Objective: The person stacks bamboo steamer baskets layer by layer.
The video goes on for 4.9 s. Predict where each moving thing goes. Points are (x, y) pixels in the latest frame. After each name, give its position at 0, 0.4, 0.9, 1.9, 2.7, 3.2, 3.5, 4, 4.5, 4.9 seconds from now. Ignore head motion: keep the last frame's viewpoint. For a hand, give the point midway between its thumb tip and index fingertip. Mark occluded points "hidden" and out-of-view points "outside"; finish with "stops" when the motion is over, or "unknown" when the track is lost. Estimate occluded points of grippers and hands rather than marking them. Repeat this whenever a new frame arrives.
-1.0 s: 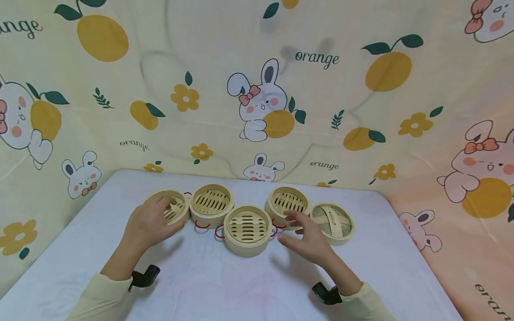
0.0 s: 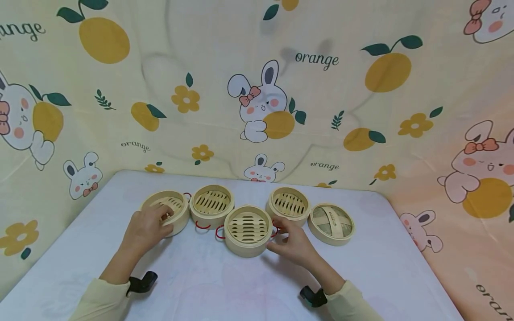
bamboo steamer basket: (165, 211) (164, 204) (199, 195) (239, 208) (246, 215) (245, 216) (242, 222) stops
bamboo steamer basket: (212, 205) (212, 205) (212, 205) (212, 205) (212, 205) (212, 205) (212, 205) (212, 205) (208, 204) (200, 201)
left hand: (175, 220) (176, 214) (203, 213) (240, 226) (249, 232) (249, 232) (232, 215) (216, 220) (213, 217) (206, 213)

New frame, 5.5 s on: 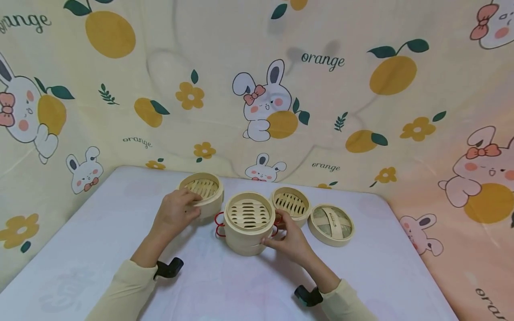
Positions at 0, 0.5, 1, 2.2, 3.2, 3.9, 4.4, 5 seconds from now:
bamboo steamer basket: (202, 193) (202, 188) (217, 181) (253, 203) (249, 211) stops
bamboo steamer basket: (290, 206) (290, 206) (290, 206) (290, 206) (290, 206) (290, 205) (291, 199) (299, 178)
left hand: (204, 205) (206, 198) (220, 197) (252, 216) (242, 204) stops
right hand: (271, 225) (271, 225) (271, 225) (272, 224) (289, 219) (289, 217) (294, 209) (303, 188)

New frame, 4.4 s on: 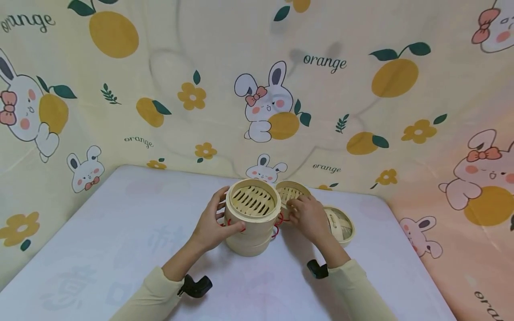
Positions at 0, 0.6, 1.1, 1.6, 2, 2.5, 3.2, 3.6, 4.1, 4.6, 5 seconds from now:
bamboo steamer basket: (292, 200) (300, 179) (291, 171) (263, 184) (256, 190) stops
woven bamboo steamer lid: (334, 226) (334, 226) (334, 226) (334, 226) (334, 226) (334, 226) (334, 226) (331, 224) (331, 223) (330, 205) (323, 181)
left hand: (242, 204) (242, 204) (242, 204) (243, 205) (241, 204) (241, 204) (241, 193) stops
right hand: (294, 210) (304, 189) (296, 185) (274, 198) (266, 205) (272, 202) (321, 225) (328, 236) (330, 235) (333, 218) (327, 196)

